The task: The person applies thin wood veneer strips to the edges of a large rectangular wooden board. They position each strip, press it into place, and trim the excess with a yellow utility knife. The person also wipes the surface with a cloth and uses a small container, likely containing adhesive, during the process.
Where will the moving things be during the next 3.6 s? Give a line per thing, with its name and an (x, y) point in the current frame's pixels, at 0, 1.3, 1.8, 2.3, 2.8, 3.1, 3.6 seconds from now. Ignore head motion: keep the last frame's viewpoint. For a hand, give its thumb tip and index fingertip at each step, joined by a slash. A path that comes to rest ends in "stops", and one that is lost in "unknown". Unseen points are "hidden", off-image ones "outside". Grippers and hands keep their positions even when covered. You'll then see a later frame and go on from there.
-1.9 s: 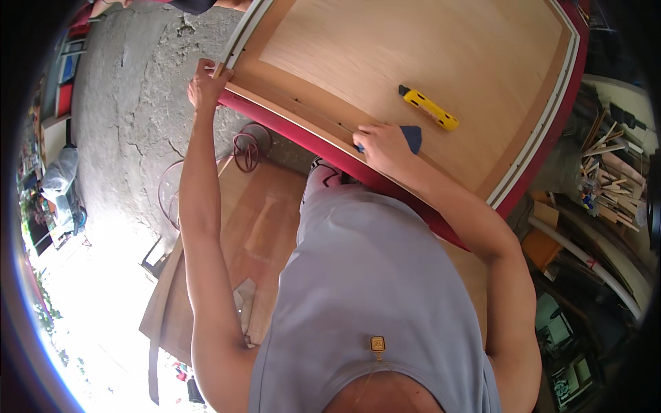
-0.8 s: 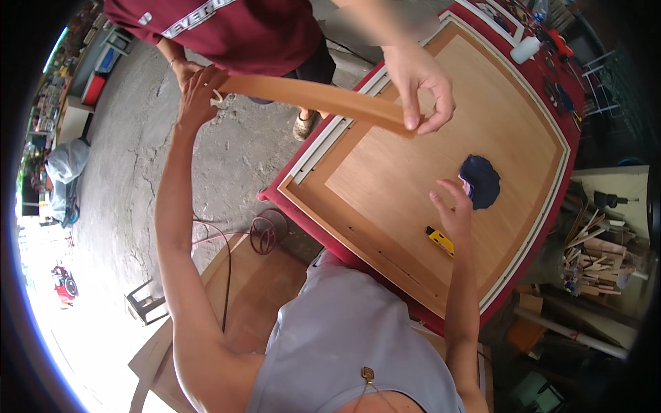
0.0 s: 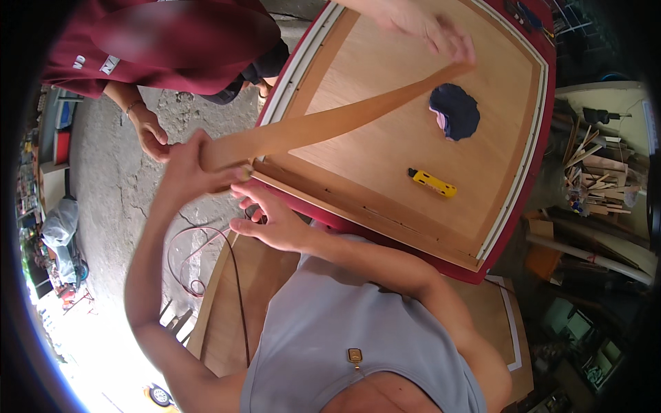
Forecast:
roll of brown tape: (222, 165) (464, 272) (425, 245) (423, 240) (426, 242) (425, 240) (421, 239)
long brown tape strip: (341, 120) (401, 178) (343, 196) stops
left hand: (234, 174)/(211, 152) (342, 110)/(343, 108) (260, 159)/(252, 163) (259, 160)/(250, 159) (260, 160)/(254, 161) (254, 163)/(241, 167) (270, 165)/(259, 154)
right hand: (231, 225)/(233, 194) (463, 278)/(461, 273) (431, 253)/(428, 247) (431, 249)/(428, 244) (432, 251)/(428, 246) (431, 251)/(428, 245) (425, 249)/(423, 243)

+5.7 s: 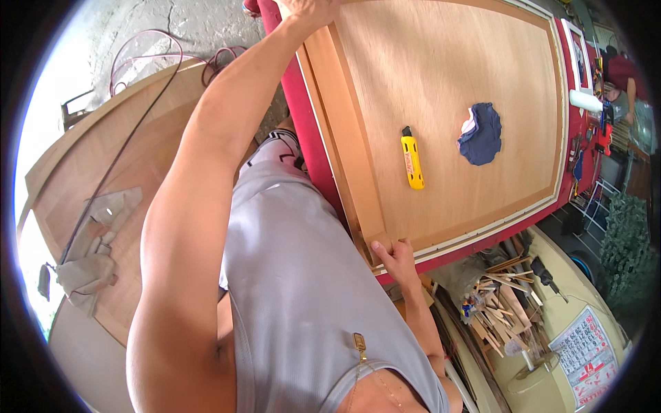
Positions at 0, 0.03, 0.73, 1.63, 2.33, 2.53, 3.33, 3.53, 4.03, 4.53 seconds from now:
roll of brown tape: (379, 248) (380, 250) (381, 260) (379, 261) (377, 260) (377, 259) (374, 257) (375, 252) (374, 249) (380, 264)
long brown tape strip: (346, 119) (346, 121) (347, 125) (346, 126) (343, 125) (342, 123) (342, 132) (343, 140) (336, 134) (349, 150)
left hand: (339, 0)/outside (339, 1)/outside outside (346, 1)/outside outside outside (356, 24)/(312, 2) (376, 85)/(320, 59) (360, 208)/(362, 202) (356, 214)/(355, 209)
right hand: (370, 247)/(376, 243) (371, 252)/(377, 248) (372, 247)/(367, 247) (373, 247)/(370, 247) (372, 242)/(366, 245) (372, 241)/(365, 244) (365, 237)/(360, 241) (365, 226)/(360, 236) (374, 205)/(356, 228) (371, 264)/(373, 267)

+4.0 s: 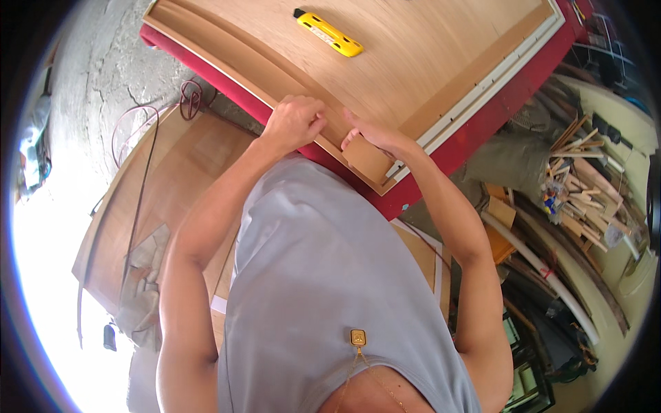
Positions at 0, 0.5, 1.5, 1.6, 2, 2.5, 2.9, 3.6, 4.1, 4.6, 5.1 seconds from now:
yellow utility knife: (328, 33) (328, 33) (328, 33) (328, 33) (328, 33) (331, 29) (428, 188) (390, 201) (397, 200) (394, 208) (398, 206)
roll of brown tape: (368, 158) (372, 169) (408, 205) stops
long brown tape strip: (253, 70) (257, 69) (275, 81) (275, 81) (273, 84) (272, 87) (274, 92) (274, 86) stops
left hand: (324, 121)/(321, 114) (331, 131)/(325, 126) (356, 157)/(352, 151) (370, 171)/(367, 164) (355, 157)/(348, 148) (219, 50)/(212, 47) (360, 140)/(365, 127) (383, 166)/(384, 158) stops
right hand: (342, 112)/(345, 149) (364, 176)/(380, 182) (397, 193)/(392, 189) (396, 191)/(391, 187) (393, 193)/(390, 186) (316, 37)/(321, 15) (423, 184)/(436, 177) (374, 191)/(380, 199) (377, 188)/(386, 196) (370, 197)/(380, 204) (372, 194)/(384, 199)

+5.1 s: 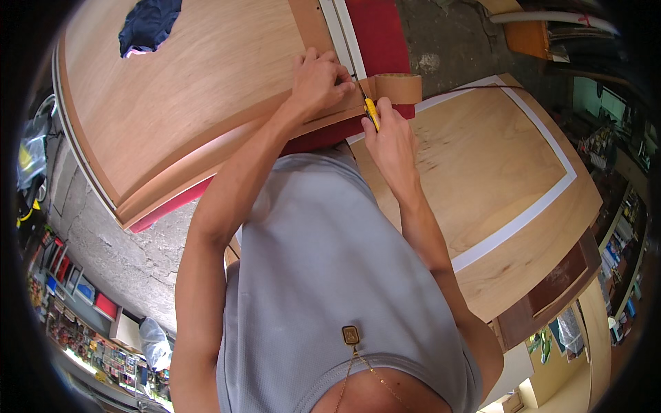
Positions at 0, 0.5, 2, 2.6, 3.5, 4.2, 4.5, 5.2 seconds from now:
yellow utility knife: (372, 114) (377, 129) outside outside stops
left hand: (350, 88)/(346, 82) (350, 88)/(345, 82) (345, 87)/(342, 84) (348, 91)/(346, 85) (348, 92)/(345, 82) (303, 116)/(291, 100) (289, 121)/(278, 110) (280, 121)/(276, 113)
right hand: (366, 119)/(379, 111) (372, 136)/(384, 127) outside (356, 89)/(373, 77) (356, 98)/(372, 91) (355, 91)/(354, 83) (357, 91)/(360, 85) (359, 96)/(354, 84)

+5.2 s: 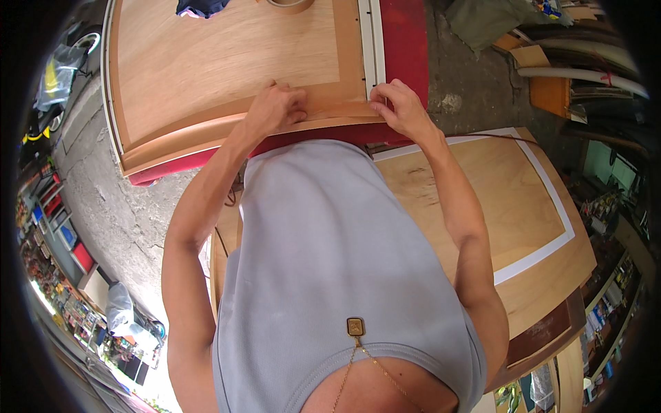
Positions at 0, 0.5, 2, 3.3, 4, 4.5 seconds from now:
left hand: (299, 116)/(298, 107) (310, 115)/(305, 98) (363, 110)/(350, 86) (186, 143)/(154, 116) (225, 141)/(221, 139) (356, 148)/(359, 116)
right hand: (376, 108)/(374, 95) (377, 105)/(368, 68) (372, 98)/(365, 57) (321, 98)/(335, 97) (280, 125)/(285, 120) (375, 101)/(383, 96)

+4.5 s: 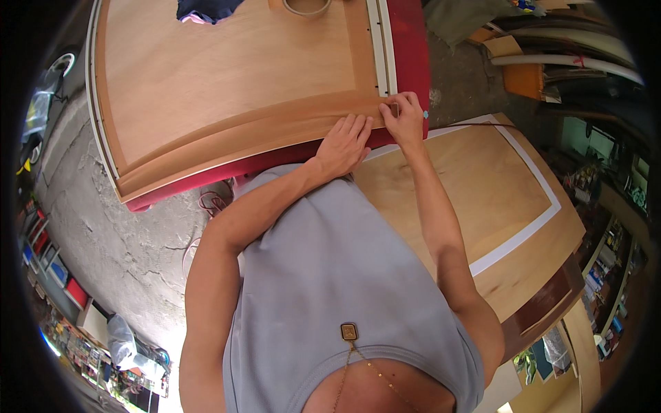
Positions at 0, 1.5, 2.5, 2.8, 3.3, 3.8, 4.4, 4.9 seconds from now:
long brown tape strip: (256, 132) (256, 133) (235, 142) (222, 144) (205, 150) (193, 153) (190, 153) (199, 149)
left hand: (368, 150)/(370, 120) (359, 149)/(355, 114) (261, 168)/(251, 137) (218, 176)/(206, 148) (153, 194)/(140, 176) (135, 192)/(123, 182) (137, 178)/(122, 163) (135, 171)/(123, 164)
right hand: (383, 105)/(389, 100) (378, 113)/(379, 112) (303, 129)/(304, 127) (257, 139)/(260, 137) (183, 172)/(187, 158) (147, 196)/(150, 175) (154, 201)/(156, 179) (173, 197)/(173, 176)

